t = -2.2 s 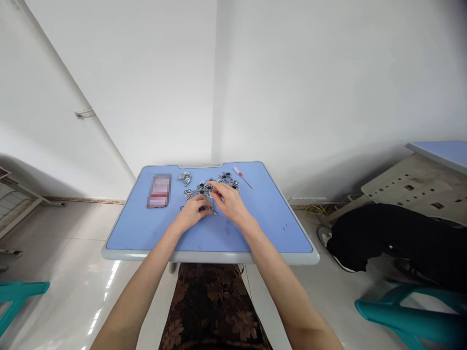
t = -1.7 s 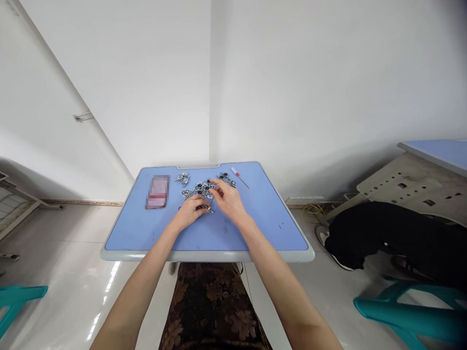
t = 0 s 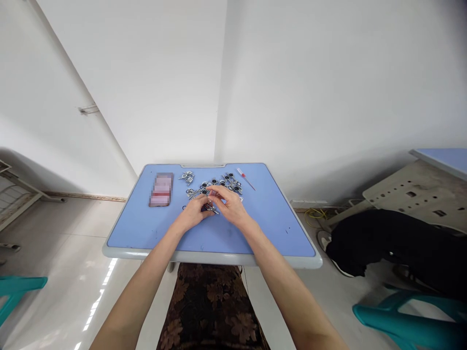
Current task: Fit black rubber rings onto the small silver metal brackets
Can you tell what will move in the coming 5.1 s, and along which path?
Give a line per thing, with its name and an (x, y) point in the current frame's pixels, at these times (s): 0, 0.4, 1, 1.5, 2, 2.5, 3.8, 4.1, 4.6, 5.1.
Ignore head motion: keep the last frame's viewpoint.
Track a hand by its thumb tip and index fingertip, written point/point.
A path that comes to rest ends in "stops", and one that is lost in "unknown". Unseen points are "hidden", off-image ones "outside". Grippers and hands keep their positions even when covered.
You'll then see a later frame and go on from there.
right hand: (212, 196)/(205, 188) (210, 198)/(202, 188) (211, 196)/(205, 187) (211, 196)/(204, 186) (213, 197)/(203, 184) (218, 192)/(213, 179) (217, 195)/(210, 187) (216, 196)/(210, 187) (213, 195)/(211, 186) (213, 194)/(214, 185)

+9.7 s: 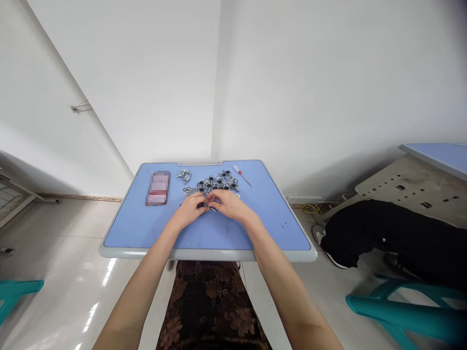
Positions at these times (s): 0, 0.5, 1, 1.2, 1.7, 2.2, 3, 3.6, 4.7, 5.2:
small silver metal bracket: (207, 206) (208, 206) (208, 206) (207, 207) (209, 210) (209, 211) (212, 216) stops
small thin screwdriver: (214, 201) (216, 201) (216, 199) (217, 199) (219, 201) (223, 210) (221, 216) stops
left hand: (209, 208)/(211, 207) (209, 208)/(212, 206) (208, 208)/(212, 207) (208, 208)/(212, 208) (209, 213)/(213, 211) (209, 213)/(211, 213) (209, 217)/(211, 218) stops
right hand: (212, 203)/(208, 202) (214, 203)/(210, 204) (217, 203)/(211, 202) (219, 204)/(213, 203) (221, 203)/(214, 203) (223, 212)/(219, 214) (227, 214)/(223, 220) stops

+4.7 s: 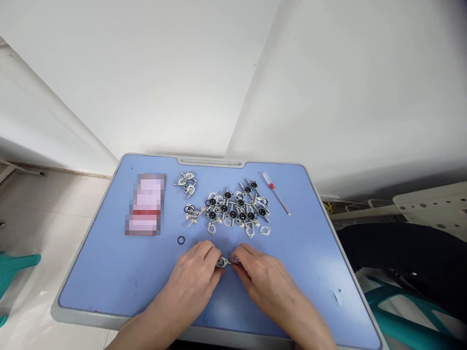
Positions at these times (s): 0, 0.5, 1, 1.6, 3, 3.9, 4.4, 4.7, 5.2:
small thin screwdriver: (235, 262) (235, 261) (235, 260) (234, 260) (237, 261) (240, 265) (240, 267) stops
right hand: (242, 259)/(238, 270) (242, 260)/(238, 269) (240, 259)/(238, 268) (238, 259)/(237, 268) (242, 257)/(238, 264) (233, 259)/(227, 261) stops

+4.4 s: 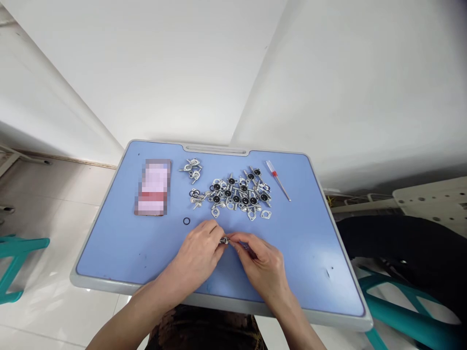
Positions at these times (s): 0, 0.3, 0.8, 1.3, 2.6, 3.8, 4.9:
small thin screwdriver: (244, 246) (244, 246) (246, 247) (255, 241) (248, 241) (240, 240) (237, 240)
right hand: (237, 240)/(230, 241) (236, 240)/(230, 239) (238, 242)/(231, 242) (254, 243)/(241, 238) (252, 241)/(243, 241) (243, 241)/(231, 229) (241, 238)/(232, 228)

